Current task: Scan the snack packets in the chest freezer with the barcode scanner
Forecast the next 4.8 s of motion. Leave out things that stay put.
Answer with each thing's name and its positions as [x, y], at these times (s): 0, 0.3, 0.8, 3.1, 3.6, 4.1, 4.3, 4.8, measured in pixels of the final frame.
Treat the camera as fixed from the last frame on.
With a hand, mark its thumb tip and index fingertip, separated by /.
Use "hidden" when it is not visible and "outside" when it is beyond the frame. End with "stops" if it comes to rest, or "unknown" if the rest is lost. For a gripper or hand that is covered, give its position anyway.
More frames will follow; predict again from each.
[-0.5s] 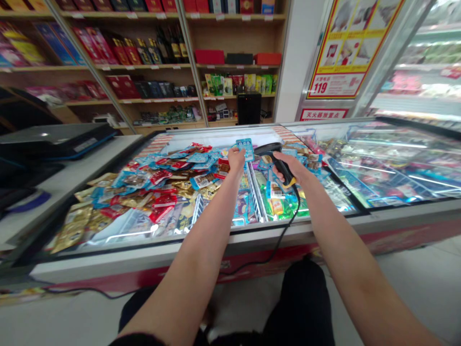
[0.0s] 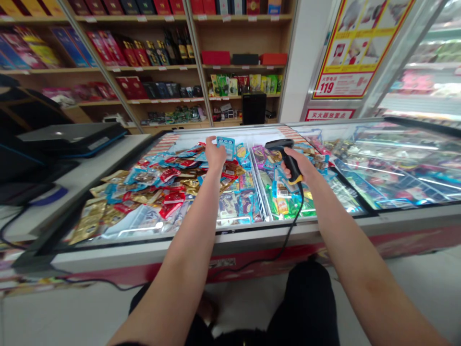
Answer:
black and yellow barcode scanner: [286, 154] [291, 152] [310, 141] [271, 150] stops
blue snack packet: [225, 147] [219, 157] hidden hidden hidden hidden hidden hidden
blue snack packet: hidden hidden [290, 169] hidden hidden [243, 149] [236, 148] [207, 155]
left hand: [220, 148]/[217, 137] [219, 164]/[212, 154] [290, 178]/[286, 160] unknown
right hand: [283, 148]/[284, 160] [288, 146]/[286, 156] [315, 131]/[302, 144] [267, 145]/[269, 156] [269, 147]/[269, 156] [268, 146]/[268, 156] stops

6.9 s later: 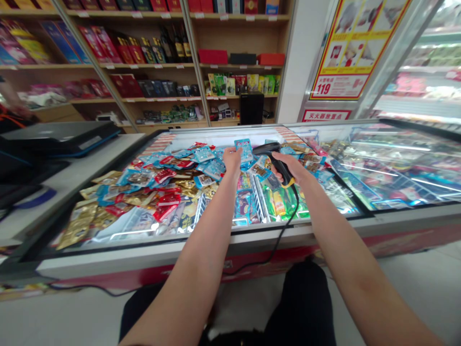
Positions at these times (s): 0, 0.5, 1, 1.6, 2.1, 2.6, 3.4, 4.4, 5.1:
black and yellow barcode scanner: [274, 156] [276, 156] [274, 156] [269, 155] [275, 155] [285, 153] [283, 153] [273, 158] [273, 158]
blue snack packet: [243, 151] [243, 150] [243, 151] [201, 150] [202, 156] stops
blue snack packet: [260, 169] [260, 169] [260, 169] [260, 169] [260, 169] [262, 172] [261, 176] [245, 152] [245, 152]
left hand: [240, 149]/[237, 149] [240, 149]/[236, 149] [239, 149]/[235, 147] [200, 148]/[195, 137] [208, 154]/[204, 148] [264, 179]/[258, 167] [256, 183]/[254, 173] [242, 149]/[241, 154] [241, 150]/[241, 152]
right hand: [271, 153]/[272, 163] [273, 154]/[273, 164] [271, 153]/[272, 164] [266, 150]/[265, 159] [272, 149]/[269, 158] [283, 145]/[280, 157] [280, 146]/[278, 156] [270, 156]/[271, 165] [270, 156]/[271, 165]

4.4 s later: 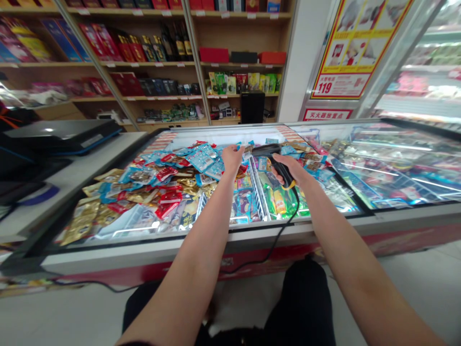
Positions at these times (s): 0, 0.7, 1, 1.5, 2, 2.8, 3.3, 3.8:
black and yellow barcode scanner: [274, 157] [274, 157] [277, 155] [278, 154] [284, 151] [290, 148] [289, 148] [280, 153]
blue snack packet: [246, 151] [245, 151] [240, 148] [204, 147] hidden hidden hidden hidden
blue snack packet: hidden hidden hidden hidden hidden [264, 161] [258, 152] [247, 144]
left hand: [242, 148]/[242, 152] [242, 149]/[241, 151] [235, 147]/[235, 147] [203, 148]/[204, 145] [226, 146]/[224, 140] [270, 171]/[264, 157] [253, 154]/[250, 155] [245, 152]/[245, 149]
right hand: [271, 155]/[272, 164] [271, 154]/[272, 164] [275, 151]/[275, 161] [276, 150]/[276, 161] [283, 143]/[281, 154] [290, 138]/[285, 150] [290, 138]/[285, 150] [277, 149]/[278, 162]

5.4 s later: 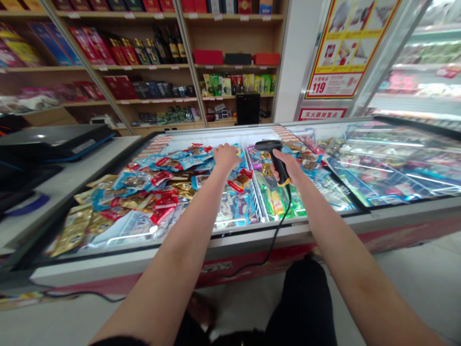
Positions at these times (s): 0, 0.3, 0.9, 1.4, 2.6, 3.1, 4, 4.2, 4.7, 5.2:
black and yellow barcode scanner: [276, 154] [277, 153] [294, 147] [286, 149] [274, 155] [274, 155] [273, 155] [274, 154] [274, 155] [292, 146]
gold snack packet: hidden hidden [273, 165] hidden [241, 151] [240, 151] [239, 149] [231, 149] [232, 165] [232, 165]
left hand: [237, 158]/[235, 154] [242, 163]/[238, 159] [275, 172]/[262, 162] unknown
right hand: [272, 150]/[272, 160] [273, 148]/[273, 157] [295, 138]/[290, 148] [285, 141]/[283, 152] [272, 151]/[273, 162] [272, 152]/[273, 162] [272, 152]/[272, 163] [272, 152]/[272, 162] [272, 152]/[273, 161] [291, 140]/[288, 150]

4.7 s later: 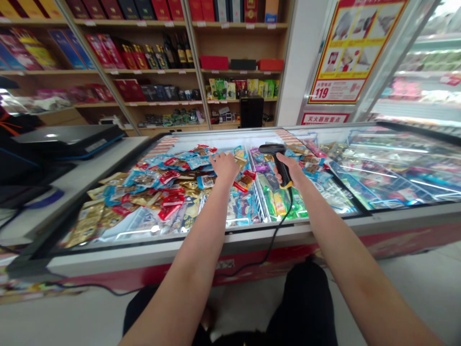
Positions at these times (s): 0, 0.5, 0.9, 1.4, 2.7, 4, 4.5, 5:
black and yellow barcode scanner: [278, 157] [295, 148] [307, 145] [309, 145] [300, 166] [290, 175] [302, 172] [313, 176]
blue snack packet: hidden hidden hidden hidden hidden [262, 164] [238, 155] hidden
left hand: [235, 163]/[235, 158] [249, 153]/[247, 149] [271, 145]/[265, 142] [287, 157]/[280, 155] unknown
right hand: [276, 154]/[276, 163] [294, 143]/[291, 152] [303, 142]/[304, 151] [303, 142]/[305, 150] [298, 158]/[295, 167] [283, 168]/[283, 180] [297, 165]/[297, 179] [309, 169]/[307, 180]

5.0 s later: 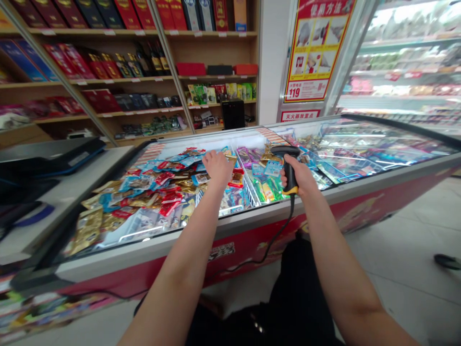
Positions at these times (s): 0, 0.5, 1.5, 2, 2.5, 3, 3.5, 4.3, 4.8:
black and yellow barcode scanner: [288, 161] [290, 165] [269, 155] [265, 157] [258, 156] [256, 157] [277, 157] [292, 163] [285, 165]
blue snack packet: hidden [259, 167] [247, 157] [245, 158] [227, 164] [209, 171] hidden hidden hidden
blue snack packet: hidden hidden hidden hidden hidden hidden hidden [269, 161] [256, 154]
left hand: [230, 162]/[224, 157] [263, 171]/[254, 168] [245, 160]/[245, 159] [243, 161]/[241, 161] unknown
right hand: [284, 155]/[284, 164] [286, 160]/[286, 167] [264, 152]/[265, 162] [260, 153]/[262, 163] [252, 153]/[255, 164] [250, 153]/[253, 162] [272, 153]/[273, 161] [287, 158]/[290, 167] [279, 161]/[283, 170]

